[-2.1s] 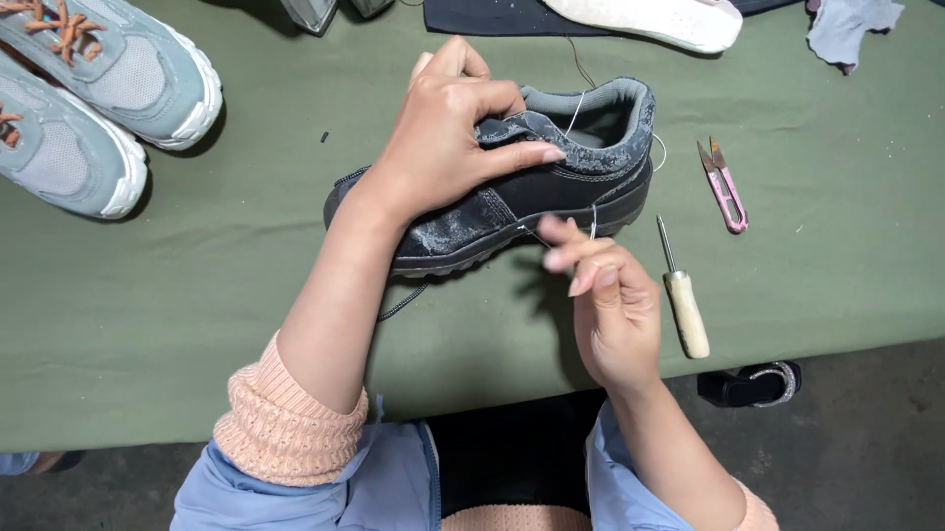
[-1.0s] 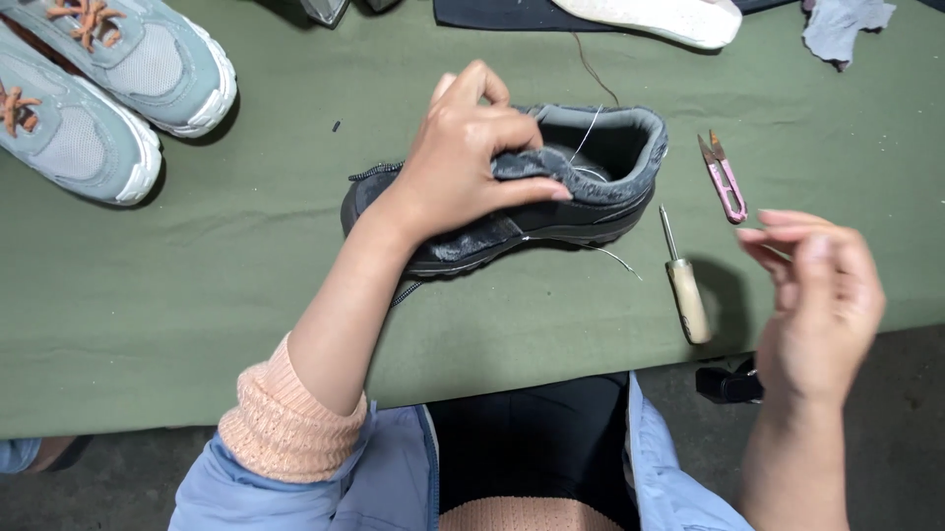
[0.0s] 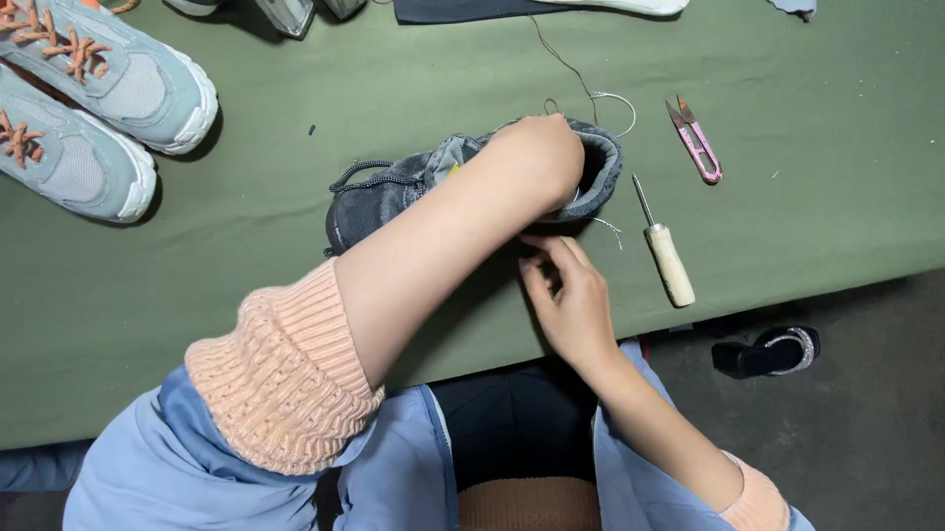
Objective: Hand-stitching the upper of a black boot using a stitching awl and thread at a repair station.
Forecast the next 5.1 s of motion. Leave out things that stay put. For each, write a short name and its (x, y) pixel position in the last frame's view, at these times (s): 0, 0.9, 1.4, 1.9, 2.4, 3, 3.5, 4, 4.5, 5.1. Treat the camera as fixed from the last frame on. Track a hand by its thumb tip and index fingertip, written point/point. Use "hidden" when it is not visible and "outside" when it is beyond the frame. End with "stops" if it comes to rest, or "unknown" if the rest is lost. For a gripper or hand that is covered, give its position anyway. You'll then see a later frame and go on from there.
black boot: (465, 189) (492, 201) (496, 182) (476, 168) (482, 166) (477, 159) (478, 164) (481, 167) (483, 168) (483, 134)
white stitching thread: (598, 223) (597, 222) (585, 220) (498, 228) (537, 181) (509, 194) (533, 191) (534, 189) (537, 198) (550, 164)
left hand: (558, 170)/(548, 183) (538, 159)/(522, 178) (540, 130)/(530, 145) (513, 125)/(503, 131) (550, 109)/(539, 135) (541, 114)/(529, 111) (560, 113)/(535, 134) (562, 117)/(538, 135) (565, 114)/(547, 136) (542, 63)/(528, 75)
right hand: (526, 264)/(522, 240) (506, 237)/(511, 242) (521, 213)/(535, 204) (491, 248)/(489, 260) (547, 200)/(527, 219) (512, 232)/(503, 252) (584, 168)/(561, 194) (577, 170)/(557, 199) (588, 178)/(567, 205) (624, 158)/(599, 183)

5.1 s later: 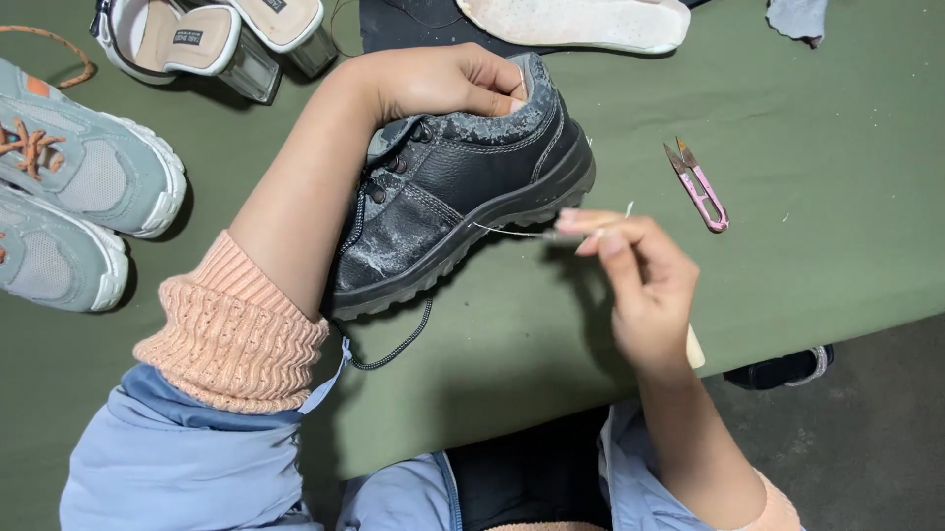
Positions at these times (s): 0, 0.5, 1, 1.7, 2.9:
black boot: (461, 189) (458, 185) (443, 203) (442, 220) (464, 256)
white stitching thread: (532, 233) (536, 189) (540, 200) (537, 229) (546, 291)
left hand: (519, 112)/(505, 125) (525, 104)/(506, 117) (374, 313)/(290, 244) (303, 323)/(302, 242) (513, 273)/(479, 236)
right hand: (610, 233)/(585, 255) (607, 150)/(588, 175) (609, 160)/(591, 186) (607, 200)/(587, 218) (618, 289)/(600, 294)

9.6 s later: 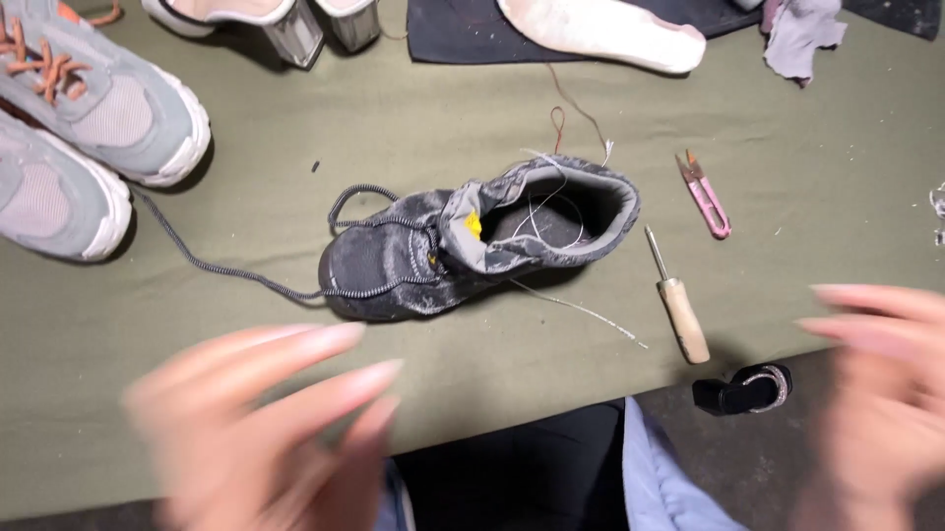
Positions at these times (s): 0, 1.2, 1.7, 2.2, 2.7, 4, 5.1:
black boot: (475, 240) (475, 240) (475, 240) (475, 240) (487, 239) (483, 203) (482, 224)
wooden-handled stitching awl: (678, 299) (660, 294) (655, 291) (654, 291) (654, 299) (575, 308) (630, 292)
right hand: (855, 312)/(822, 343) (651, 303)/(659, 274) (646, 307)/(655, 272) (658, 306)/(657, 271) (659, 312)/(661, 271) (574, 314)/(556, 283) (634, 311)/(624, 285)

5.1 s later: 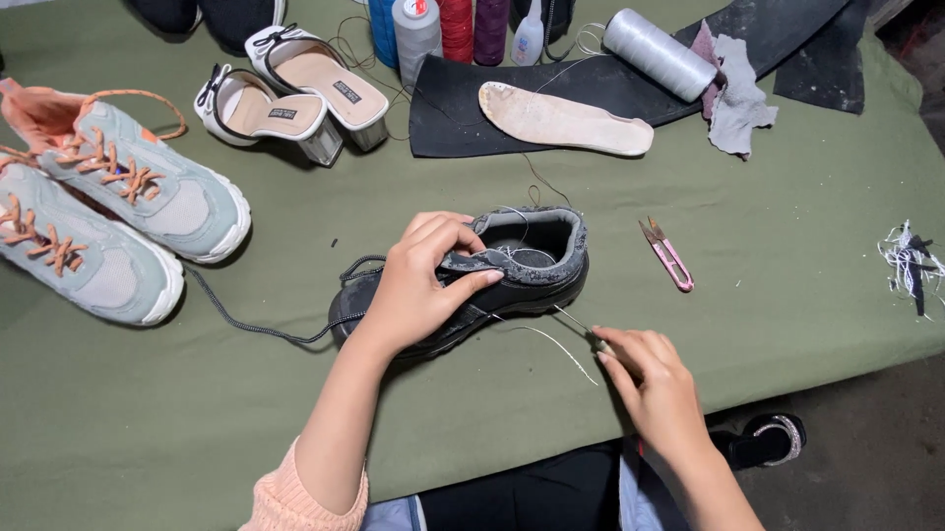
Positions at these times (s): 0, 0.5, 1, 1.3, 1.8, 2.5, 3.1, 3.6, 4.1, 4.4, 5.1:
wooden-handled stitching awl: (600, 342) (624, 375) stops
left hand: (496, 275)/(476, 261) (456, 248)/(448, 231) (362, 175)/(361, 159) (361, 206)/(356, 179) (259, 126)/(198, 92) (341, 181)/(357, 142) (223, 157)/(92, 145) (216, 181)/(119, 171) (524, 530)/outside outside outside
right hand: (603, 359)/(593, 336) (578, 426)/(596, 428) (312, 514)/(319, 477) outside outside outside outside outside (577, 316)/(553, 275) (712, 77)/(740, 90) (785, 132)/(801, 121)

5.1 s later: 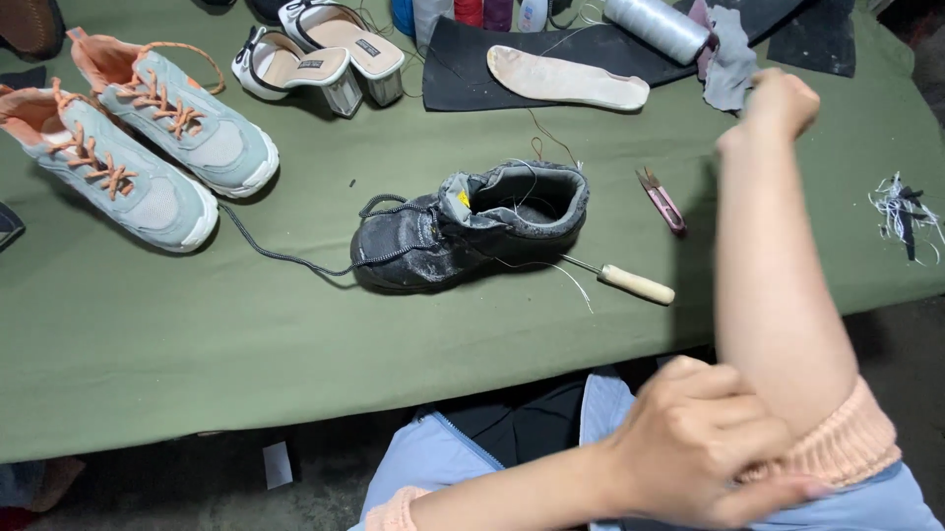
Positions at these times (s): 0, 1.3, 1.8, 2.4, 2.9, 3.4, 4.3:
black boot: (470, 227) (470, 227) (470, 227) (477, 206) (475, 202) (475, 201) (477, 213)
wooden-handled stitching awl: (617, 277) (617, 277) (612, 261) (544, 232) (533, 232) (531, 230) (524, 259)
left hand: (822, 475)/(762, 457) (690, 472)/(690, 474) (524, 235)/(509, 194) (507, 179)/(485, 165) (505, 172)/(489, 155) (504, 172)/(491, 151) (510, 207)/(458, 139)
right hand: (773, 83)/(788, 73) (826, 167)/(823, 158) (606, 288)/(612, 274) (552, 290)/(538, 260) (535, 286)/(525, 254) (535, 284)/(525, 252) (527, 307)/(521, 275)

